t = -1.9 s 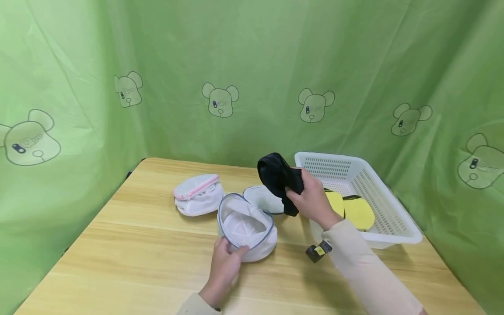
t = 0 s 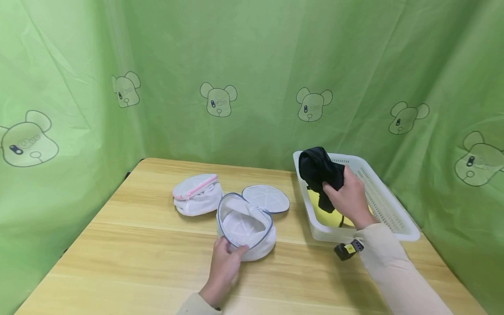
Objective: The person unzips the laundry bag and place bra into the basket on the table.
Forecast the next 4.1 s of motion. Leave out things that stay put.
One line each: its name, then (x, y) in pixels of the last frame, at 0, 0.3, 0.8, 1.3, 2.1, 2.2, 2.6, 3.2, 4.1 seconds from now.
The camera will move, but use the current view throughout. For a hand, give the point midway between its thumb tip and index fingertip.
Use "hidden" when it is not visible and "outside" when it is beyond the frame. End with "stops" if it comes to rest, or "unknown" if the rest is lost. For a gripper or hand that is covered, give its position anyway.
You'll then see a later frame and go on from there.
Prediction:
black bra: (321, 173) (325, 173) (330, 174) (334, 176) (333, 184) (332, 191) (329, 196) (336, 205) (336, 205)
white mesh laundry bag with blue zipper: (247, 226) (247, 226) (247, 226) (248, 226) (248, 226) (248, 226) (248, 226) (248, 227) (250, 214)
left hand: (255, 238) (255, 238) (255, 238) (255, 238) (255, 239) (255, 239) (255, 239) (255, 238) (258, 226)
right hand: (340, 178) (344, 179) (350, 178) (354, 180) (363, 182) (361, 183) (354, 187) (348, 187) (321, 181)

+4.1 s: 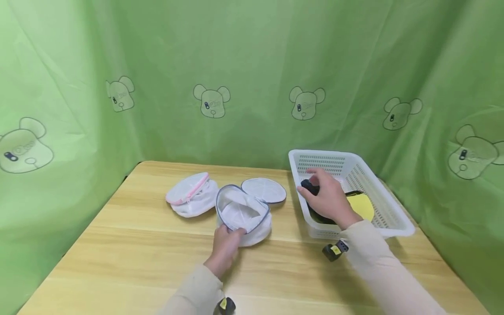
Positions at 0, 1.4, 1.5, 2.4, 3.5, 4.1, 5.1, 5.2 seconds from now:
white mesh laundry bag with blue zipper: (245, 214) (245, 210) (245, 210) (246, 209) (267, 209) stops
white mesh laundry bag with pink zipper: (192, 194) (194, 193) (194, 193) (195, 194) (207, 205) stops
left hand: (253, 225) (196, 196) (196, 197) (204, 189) (224, 199) (234, 201) (231, 204) (231, 204)
right hand: (314, 179) (260, 196) (258, 196) (245, 200) (236, 204) (240, 205) (242, 209) (242, 210)

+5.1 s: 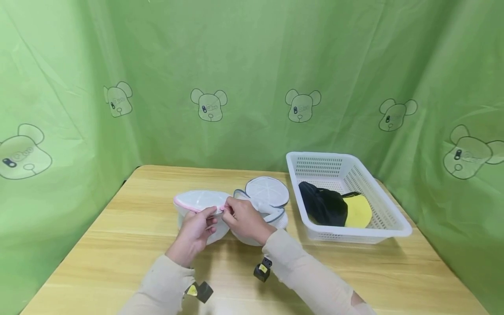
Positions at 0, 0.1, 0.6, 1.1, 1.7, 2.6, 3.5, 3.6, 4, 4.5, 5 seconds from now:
left hand: (229, 206) (228, 207) (226, 207) (221, 207) (214, 208) (199, 206) (194, 204) (193, 205) (191, 202) (198, 205) (229, 213)
right hand: (240, 212) (240, 212) (241, 213) (243, 212) (245, 213) (245, 212) (251, 208) (252, 208) (250, 209) (245, 210) (234, 217)

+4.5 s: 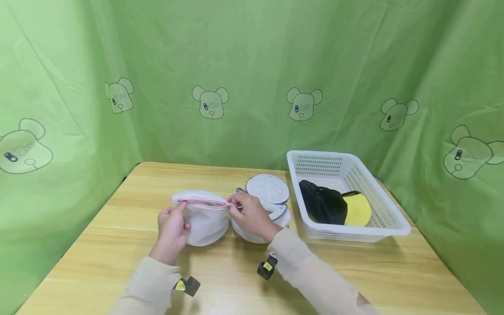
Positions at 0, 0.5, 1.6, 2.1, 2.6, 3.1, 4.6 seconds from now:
left hand: (198, 202) (230, 210) (227, 208) (223, 208) (220, 210) (220, 214) (210, 216)
right hand: (245, 208) (235, 214) (237, 213) (239, 215) (239, 217) (239, 215) (247, 216)

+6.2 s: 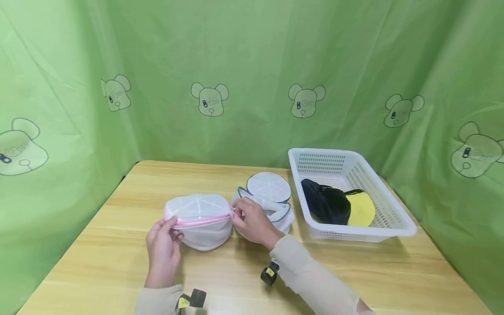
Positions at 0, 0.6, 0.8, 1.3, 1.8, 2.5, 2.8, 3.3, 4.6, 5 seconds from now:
left hand: (189, 215) (194, 215) (198, 218) (231, 230) (228, 227) (223, 227) (220, 227) (214, 225) (195, 234) (199, 218)

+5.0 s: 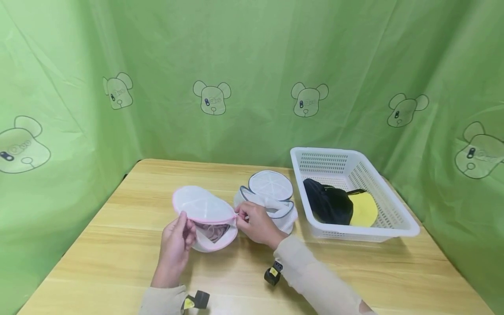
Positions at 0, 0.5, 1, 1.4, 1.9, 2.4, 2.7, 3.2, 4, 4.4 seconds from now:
white mesh laundry bag with pink zipper: (206, 218) (204, 217) (202, 217) (202, 219) (204, 220) (205, 220) (205, 223) (205, 224) (216, 224) (215, 224)
left hand: (201, 218) (215, 219) (222, 221) (219, 219) (217, 217) (214, 220) (214, 216) (219, 218) (212, 222) (211, 226)
right hand: (253, 219) (246, 224) (240, 229) (245, 224) (249, 217) (252, 210) (243, 212) (235, 210) (249, 194) (252, 191)

